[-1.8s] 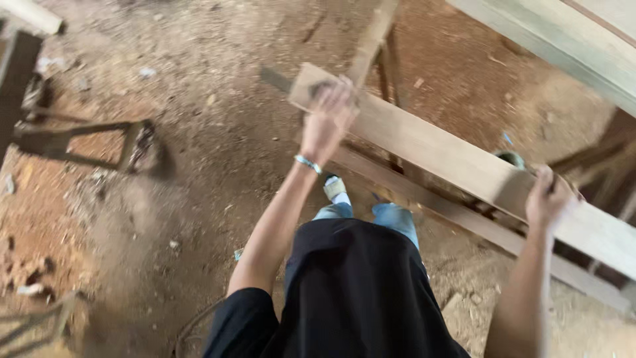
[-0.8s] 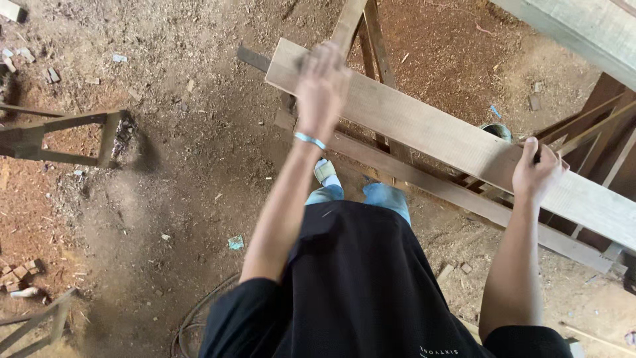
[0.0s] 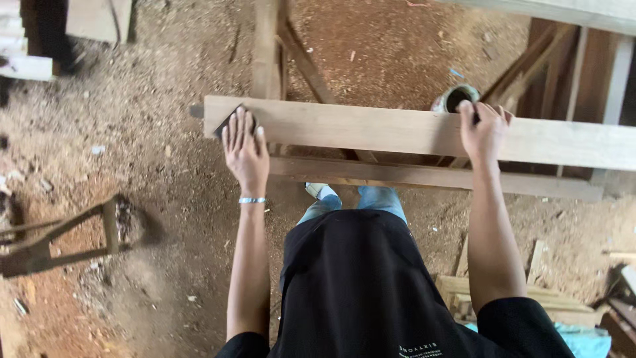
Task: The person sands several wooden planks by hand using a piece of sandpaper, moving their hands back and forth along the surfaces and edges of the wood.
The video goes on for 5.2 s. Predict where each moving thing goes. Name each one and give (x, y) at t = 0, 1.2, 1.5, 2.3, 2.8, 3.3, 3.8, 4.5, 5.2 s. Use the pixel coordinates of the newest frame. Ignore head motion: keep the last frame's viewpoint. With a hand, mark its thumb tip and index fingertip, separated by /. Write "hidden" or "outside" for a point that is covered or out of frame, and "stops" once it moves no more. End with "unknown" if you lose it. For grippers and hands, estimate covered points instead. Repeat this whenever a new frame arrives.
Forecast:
dark sandpaper piece: (235, 122) (418, 106) (428, 100) (426, 91) (428, 94) (422, 91) (419, 83) (422, 38) (409, 132)
pale wooden plank: (427, 132) (519, 120) (538, 115) (528, 113) (523, 105) (509, 100) (507, 88) (494, 65) (486, 42)
left hand: (259, 126)/(250, 111) (429, 124)/(431, 106) (435, 118)/(437, 101) (436, 108)/(437, 92) (437, 107)/(438, 92) (431, 107)/(432, 93) (433, 98)/(434, 82) (432, 55)/(434, 38) (421, 146)/(424, 124)
right hand: (465, 103)/(469, 115) (458, 150)/(479, 106) (459, 148)/(485, 106) (457, 149)/(476, 107) (484, 117)/(496, 98) (481, 117)/(493, 96) (476, 107)/(488, 86) (484, 73)/(495, 54) (493, 28)/outside

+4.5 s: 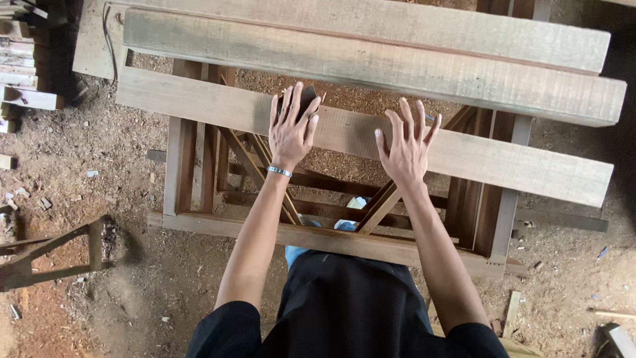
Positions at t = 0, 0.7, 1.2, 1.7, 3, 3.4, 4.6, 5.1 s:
dark sandpaper piece: (304, 99) (302, 188) (293, 181) (292, 181) (291, 180) (296, 181) (297, 183) (275, 231)
pale wooden plank: (358, 134) (336, 121) stops
pale wooden plank with gray-green stain: (373, 66) (373, 66) (373, 66) (369, 48) (366, 60) (375, 59) hidden (332, 147)
left hand: (315, 116)/(320, 97) (315, 202)/(316, 181) (308, 193)/(303, 172) (305, 193)/(301, 172) (302, 192)/(298, 172) (305, 192)/(301, 173) (301, 192)/(299, 174) (278, 249)/(281, 235)
right hand: (378, 130)/(391, 110) (388, 83)/(399, 51) (398, 79)/(379, 32) (376, 78)/(373, 28) (356, 62)/(387, 50) (350, 59)/(390, 50) unknown

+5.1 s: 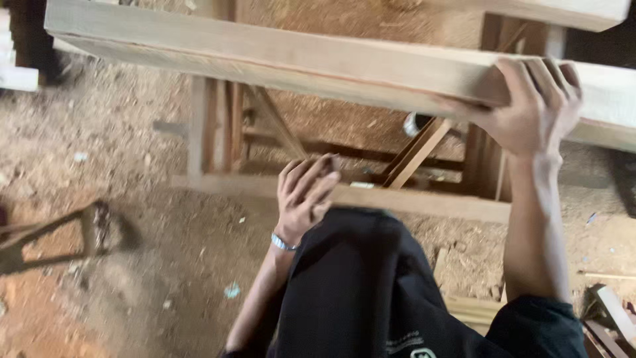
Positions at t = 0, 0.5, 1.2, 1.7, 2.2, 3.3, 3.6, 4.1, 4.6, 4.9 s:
dark sandpaper piece: (326, 164) (321, 187) (322, 177) (319, 186) (408, 167) (266, 143) (154, 149) (171, 154) (173, 153) (131, 143)
pale wooden plank with gray-green stain: (388, 77) (371, 163) (391, 164) (376, 148) (399, 144) (378, 151) (337, 162) (334, 161) stops
left hand: (328, 184)/(334, 167) (330, 180)/(332, 154) (329, 178)/(333, 160) (313, 182)/(317, 158) (423, 183)/(427, 164) (284, 145)/(280, 129) (187, 148)/(186, 133) (202, 167)/(195, 147) (200, 163)/(195, 147) (152, 139)/(144, 125)
right hand: (454, 107)/(498, 73) (385, 175)/(417, 149) (386, 173)/(405, 147) (435, 171)/(459, 143) (435, 162)/(457, 140) (433, 122)/(433, 124) (332, 130)/(335, 126) (314, 134)/(322, 134) (309, 132)/(319, 134) (308, 135)/(321, 137)

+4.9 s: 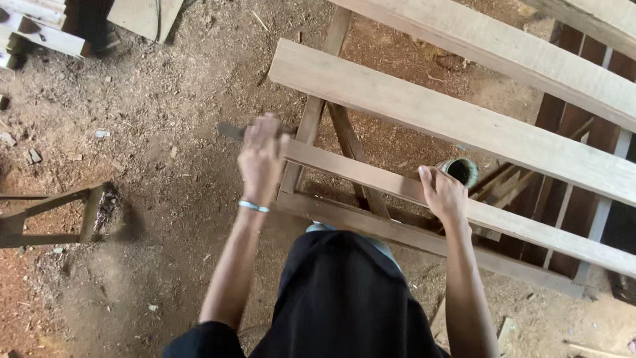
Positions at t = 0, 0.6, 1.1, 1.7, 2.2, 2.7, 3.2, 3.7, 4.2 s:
dark sandpaper piece: (262, 132) (233, 134) (242, 121) (252, 138) (283, 133) (274, 134) (265, 140) (266, 142) (309, 149)
pale wooden plank with gray-green stain: (432, 197) (408, 189) (416, 187) (451, 209) (462, 206) (464, 206) (458, 207) (429, 191) (449, 197)
left hand: (282, 134)/(281, 120) (261, 136)/(249, 120) (247, 128)/(247, 124) (276, 133)/(269, 119) (303, 136)/(299, 124) (301, 142)/(296, 122) (288, 141)/(281, 125) (286, 153)/(288, 140) (323, 170)/(327, 153)

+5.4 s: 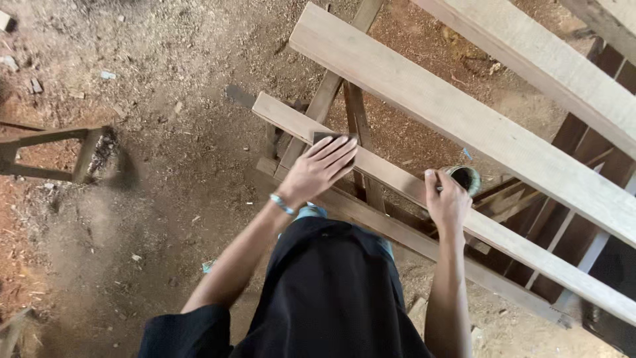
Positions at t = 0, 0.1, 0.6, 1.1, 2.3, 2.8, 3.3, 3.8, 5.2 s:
dark sandpaper piece: (332, 143) (311, 139) (339, 153) (305, 118) (270, 107) (260, 108) (303, 133) (319, 127) (358, 155)
pale wooden plank with gray-green stain: (437, 199) (434, 198) (434, 204) (435, 201) (452, 209) (447, 204) (435, 198) (441, 202) (451, 202)
left hand: (345, 164)/(353, 146) (319, 158)/(331, 146) (349, 171)/(361, 155) (324, 126)/(325, 110) (294, 111)/(294, 100) (285, 117)/(290, 107) (314, 150)/(322, 133) (344, 143)/(346, 128) (370, 169)/(379, 154)
right hand: (430, 171)/(432, 172) (427, 172)/(430, 174) (429, 175)/(430, 176) (431, 175)/(432, 178) (433, 174)/(435, 177) (431, 171)/(433, 176) (432, 171)/(434, 173) (436, 174)/(440, 176) (448, 173)/(451, 183)

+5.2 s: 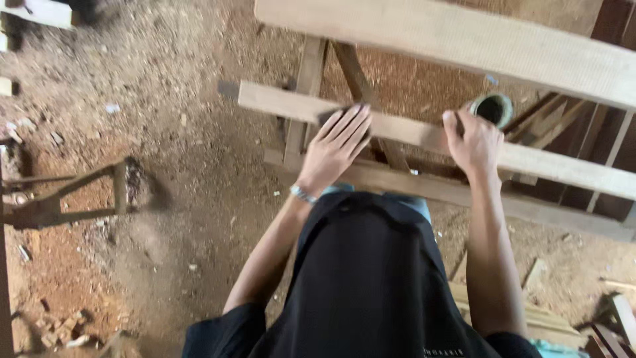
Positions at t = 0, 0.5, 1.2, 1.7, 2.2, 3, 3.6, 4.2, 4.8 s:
dark sandpaper piece: (340, 119) (310, 101) (316, 107) (259, 95) (245, 102) (261, 92) (238, 104) (242, 99) (244, 97)
pale wooden plank with gray-green stain: (457, 143) (477, 159) (476, 156) (473, 152) (465, 158) (461, 156) (465, 163) (473, 160) (463, 148)
left hand: (357, 131)/(361, 112) (339, 104)/(336, 92) (342, 115)/(342, 98) (285, 95)/(279, 79) (273, 104)/(269, 88) (280, 105)/(276, 86) (259, 98)/(253, 87) (268, 104)/(260, 87) (266, 91)/(259, 75)
right hand: (447, 112)/(454, 123) (436, 123)/(442, 128) (440, 122)/(446, 127) (439, 123)/(445, 129) (437, 123)/(441, 126) (434, 126)/(439, 130) (430, 128)/(436, 132) (430, 125)/(436, 128) (436, 118)/(443, 127)

